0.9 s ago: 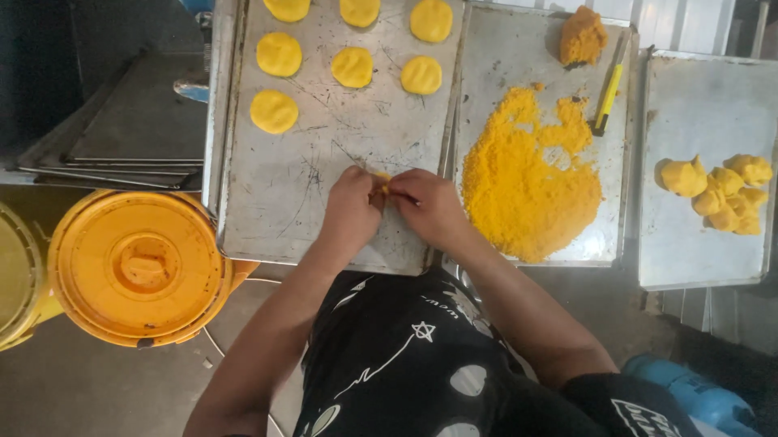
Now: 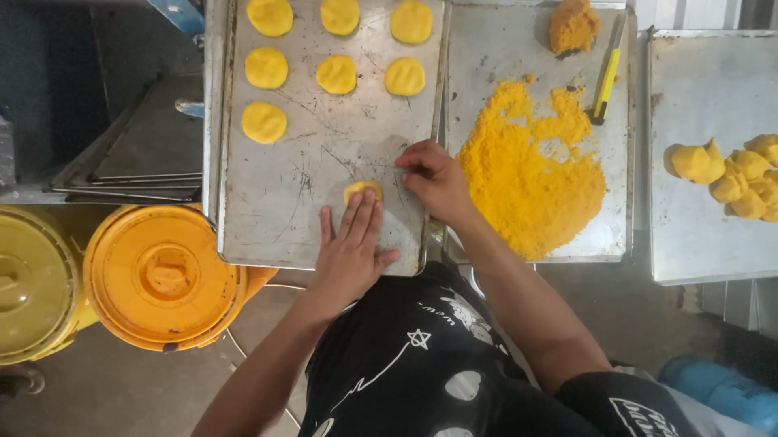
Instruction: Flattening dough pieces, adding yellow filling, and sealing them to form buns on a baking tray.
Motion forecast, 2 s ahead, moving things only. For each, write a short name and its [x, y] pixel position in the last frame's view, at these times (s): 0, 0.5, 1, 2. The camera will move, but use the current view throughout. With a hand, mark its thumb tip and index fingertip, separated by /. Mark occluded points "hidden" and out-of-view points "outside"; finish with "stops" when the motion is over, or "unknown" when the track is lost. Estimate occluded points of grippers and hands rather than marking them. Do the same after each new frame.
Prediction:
round yellow dough bun: [362, 194] [361, 191] [379, 193] [368, 127]
left hand: [395, 251]/[373, 202] [357, 196]/[349, 179] [372, 187]/[371, 174] [326, 187]/[327, 169]
right hand: [406, 181]/[401, 168] [411, 174]/[410, 167] [396, 194]/[399, 178] [378, 121]/[385, 114]

